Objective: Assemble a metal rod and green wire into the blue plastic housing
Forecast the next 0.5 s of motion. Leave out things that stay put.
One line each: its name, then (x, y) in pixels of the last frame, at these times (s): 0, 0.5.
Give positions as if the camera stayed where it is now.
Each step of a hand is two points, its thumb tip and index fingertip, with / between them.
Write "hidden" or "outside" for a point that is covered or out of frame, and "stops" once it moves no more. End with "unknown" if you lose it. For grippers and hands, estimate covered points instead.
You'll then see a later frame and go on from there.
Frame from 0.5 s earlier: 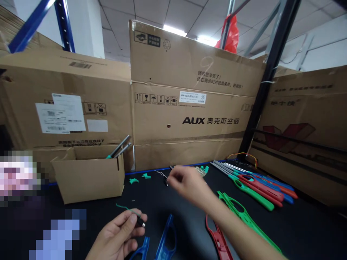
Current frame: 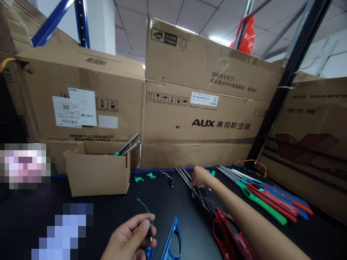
metal rod with white wires: (188, 177) (208, 158)
right hand: (189, 179)/(191, 178) (206, 167)/(208, 167)

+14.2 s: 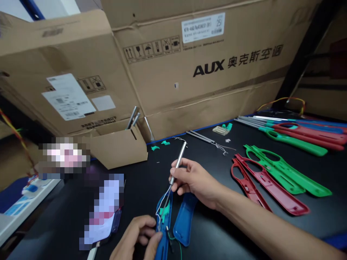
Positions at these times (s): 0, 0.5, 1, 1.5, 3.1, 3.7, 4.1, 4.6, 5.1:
empty blue housing half: (186, 213) (186, 213) (186, 213) (186, 213) (187, 198) (185, 191) stops
metal rod with white wires: (178, 162) (167, 166) (167, 162) (154, 169) (146, 171) (146, 172) (146, 169) (150, 164) (148, 164)
green wire with black igniter: (171, 242) (171, 242) (171, 242) (171, 242) (171, 242) (174, 222) (176, 211) (158, 225) (154, 227)
right hand: (170, 170)/(173, 167) (155, 179)/(163, 174) (159, 185)/(164, 189) (157, 247)/(157, 233) (204, 231)/(200, 240) (190, 241)/(189, 242) (180, 213)/(179, 213) (164, 234)/(169, 219) (163, 224)/(165, 220)

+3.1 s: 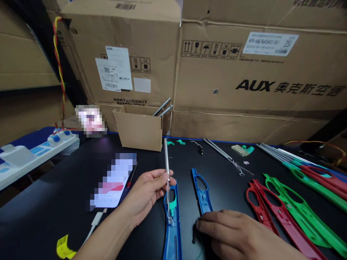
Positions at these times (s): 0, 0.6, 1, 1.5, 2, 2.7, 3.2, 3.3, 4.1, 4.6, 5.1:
empty blue housing half: (204, 201) (200, 192) stops
metal rod with white wires: (167, 160) (168, 160) (168, 158) (175, 155) (173, 154) (174, 156) (175, 152) (175, 152) (168, 151) (171, 152) (172, 152)
green wire with black igniter: (195, 235) (201, 218) (204, 208) (181, 213) (175, 214) (169, 216) (169, 213) (169, 213) (168, 213) (165, 216) (163, 215)
left hand: (171, 173)/(174, 174) (172, 174)/(175, 175) (172, 174)/(175, 174) (175, 175)/(179, 172) (173, 174)/(178, 171) (174, 175)/(179, 172) (171, 172)/(174, 169) stops
right hand: (222, 238)/(210, 245) (198, 242)/(195, 242) (198, 211)/(195, 211) (179, 224)/(181, 212) (177, 215)/(176, 212) (175, 217)/(170, 215) (174, 213)/(171, 211) (174, 213)/(170, 212) (174, 215)/(169, 212) (172, 218)/(166, 217) (170, 217)/(163, 217)

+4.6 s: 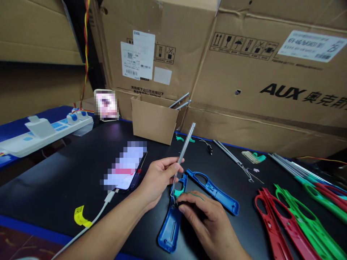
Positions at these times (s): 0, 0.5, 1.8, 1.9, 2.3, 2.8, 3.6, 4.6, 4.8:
green wire with black igniter: (180, 203) (178, 202) (188, 196) (189, 197) (189, 204) (190, 201) (182, 211) (187, 246) (195, 240)
right hand: (182, 207)/(176, 205) (180, 206)/(173, 205) (192, 198)/(187, 199) (193, 197)/(190, 199) (192, 199)/(191, 181) (192, 197)/(191, 203) (179, 202)/(178, 208) (190, 235)/(186, 237) (190, 231)/(184, 237)

